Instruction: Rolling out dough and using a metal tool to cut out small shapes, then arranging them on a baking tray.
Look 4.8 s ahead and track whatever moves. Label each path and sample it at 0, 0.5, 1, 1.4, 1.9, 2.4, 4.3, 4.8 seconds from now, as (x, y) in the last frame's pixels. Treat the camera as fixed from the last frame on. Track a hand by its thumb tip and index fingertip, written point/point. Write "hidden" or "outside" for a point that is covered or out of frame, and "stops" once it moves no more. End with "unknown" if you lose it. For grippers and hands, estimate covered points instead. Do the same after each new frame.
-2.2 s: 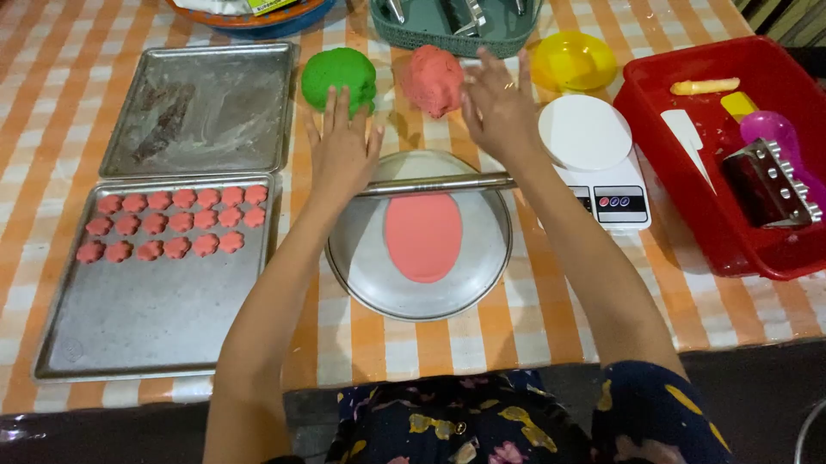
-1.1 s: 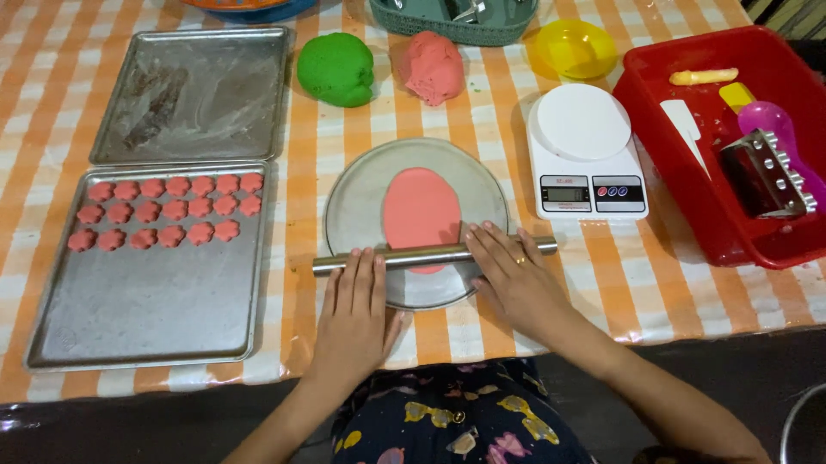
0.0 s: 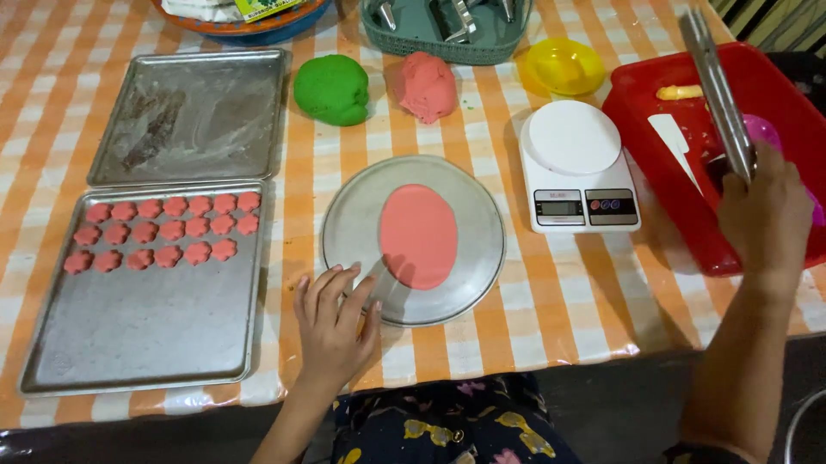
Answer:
metal shape cutter with black handle: (750, 181) (750, 181) (750, 181) (750, 181) (750, 181) (750, 181) (660, 104) (423, 227)
left hand: (375, 297)/(373, 281) (399, 307)/(377, 259) stops
right hand: (735, 178)/(749, 155) (718, 199)/(703, 198) (518, 37)/(488, 24) (475, 31)/(455, 18) (450, 14)/(453, 6) (487, 13)/(492, 4) (619, 137)/(598, 138) (424, 219)/(431, 225)

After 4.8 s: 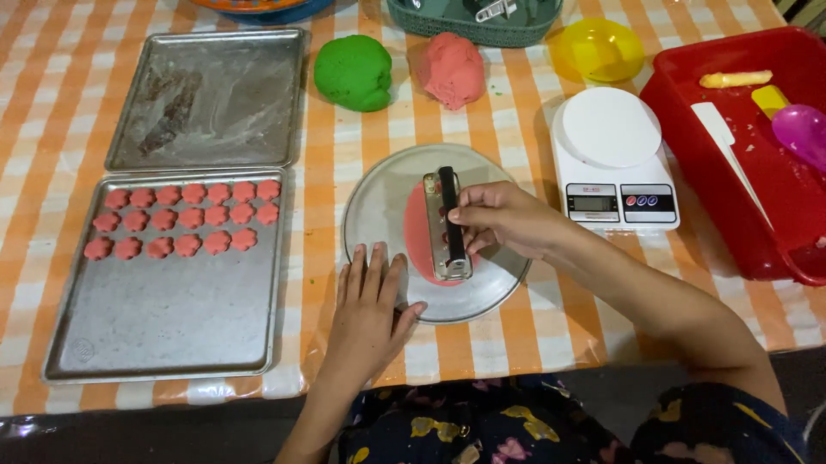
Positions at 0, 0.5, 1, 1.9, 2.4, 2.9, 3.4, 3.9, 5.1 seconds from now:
left hand: (423, 304)/(402, 258) (423, 306)/(403, 257) (430, 315)/(402, 258) (500, 191)/(528, 143) (524, 190)/(549, 153) (513, 201)/(530, 151) (464, 200)/(529, 150) (465, 209)/(534, 151) (483, 199)/(530, 155)
right hand: (450, 215)/(456, 222) (449, 218)/(452, 222) (465, 201)/(477, 208) (412, 131)/(404, 135) (409, 134)/(403, 148) (525, 74)/(525, 76) (505, 271)/(501, 236) (472, 256)/(481, 232) (465, 230)/(462, 206)

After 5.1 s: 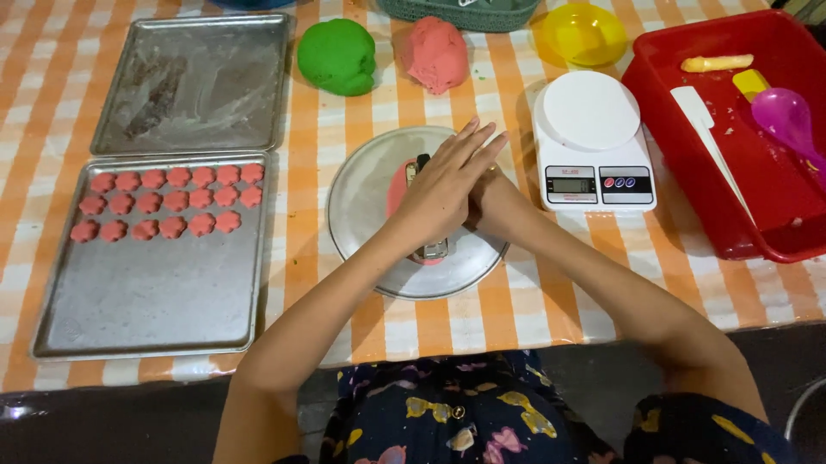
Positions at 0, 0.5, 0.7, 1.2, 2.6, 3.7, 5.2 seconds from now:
flat sheet of pink dough: (398, 193) (398, 193) (398, 193) (398, 193) (398, 193) (398, 193) (397, 222)
thin strip of pink dough: hidden hidden hidden hidden (470, 30) (439, 39) (439, 39)
left hand: (464, 180)/(508, 136) (464, 180)/(502, 144) (466, 180)/(503, 147) (476, 179)/(493, 145) (451, 199)/(476, 199) (466, 202)/(477, 211) (395, 202)/(391, 194)
right hand: (448, 212)/(445, 189) (459, 208)/(444, 188) (453, 219)/(439, 191) (448, 190)/(444, 167) outside (453, 103)/(436, 104) (437, 194)/(422, 188)

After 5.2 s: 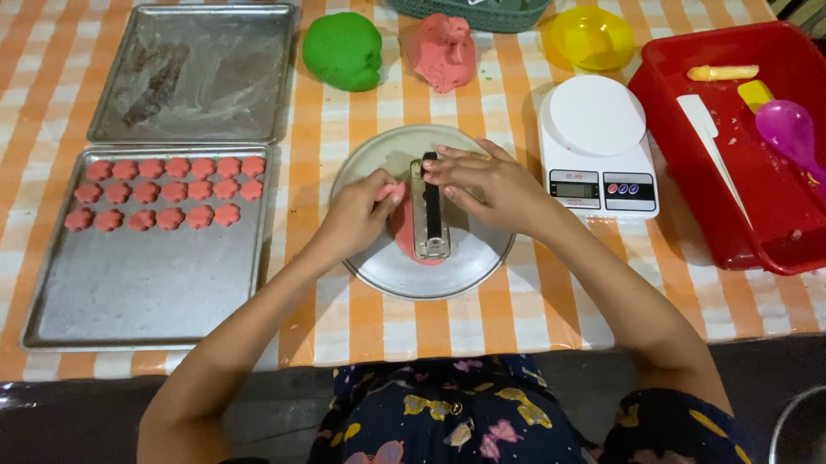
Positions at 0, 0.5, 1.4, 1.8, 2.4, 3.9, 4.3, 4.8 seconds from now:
metal shape cutter with black handle: (430, 206) (432, 207) (434, 208) (435, 211) (434, 203) (772, 74) (743, 112) (713, 128)
flat sheet of pink dough: (401, 219) (423, 324) (452, 48) (442, 51) stops
left hand: (399, 199)/(396, 191) (415, 291)/(424, 288) (431, 61)/(446, 16) (461, 122)/(480, 116) (430, 272)/(397, 215) (437, 283)/(401, 212) (439, 283)/(401, 212) (405, 223)/(408, 180)
right hand: (444, 193)/(428, 186) (446, 191)/(430, 187) (449, 192)/(428, 181) (438, 198)/(432, 186) (451, 173)/(441, 137) (738, 105)/(767, 46) (719, 143)/(734, 91) (716, 126)/(720, 113)

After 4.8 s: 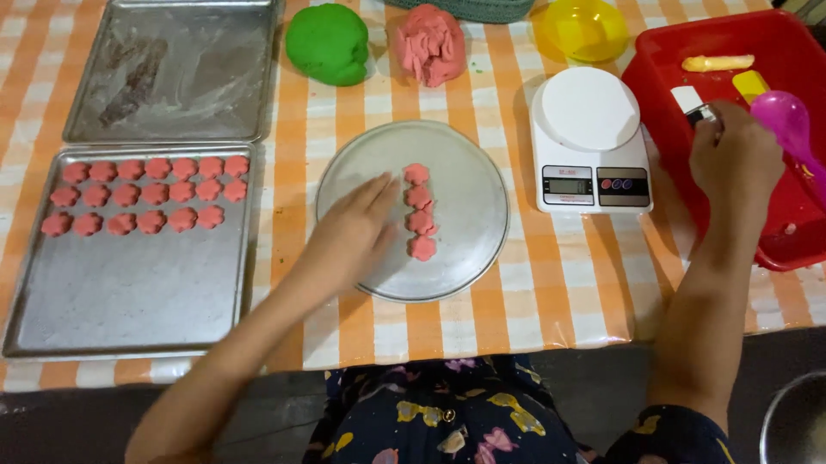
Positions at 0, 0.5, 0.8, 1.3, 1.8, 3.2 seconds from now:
pink flower-shaped dough piece: (416, 173) (423, 179) (417, 169) (406, 152) (228, 216) (236, 217)
left hand: (394, 224)/(396, 180) (403, 192)/(417, 187) (407, 180)/(420, 173) (400, 145)/(419, 137) (227, 215)/(229, 207) (221, 217)/(230, 220)
right hand: (711, 120)/(714, 106) (743, 110)/(732, 106) (739, 116)/(727, 106) (734, 120)/(721, 110) (726, 115)/(715, 115) (718, 121)/(710, 115)

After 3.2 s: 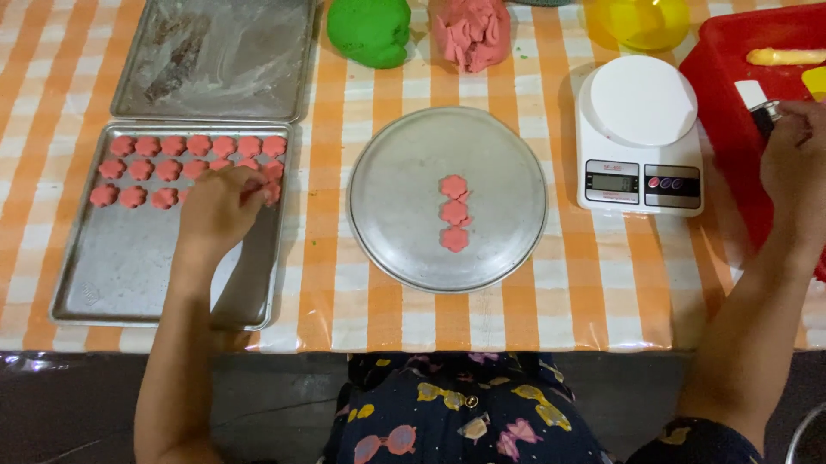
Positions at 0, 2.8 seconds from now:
left hand: (257, 191)/(265, 194) (145, 195)/(151, 192)

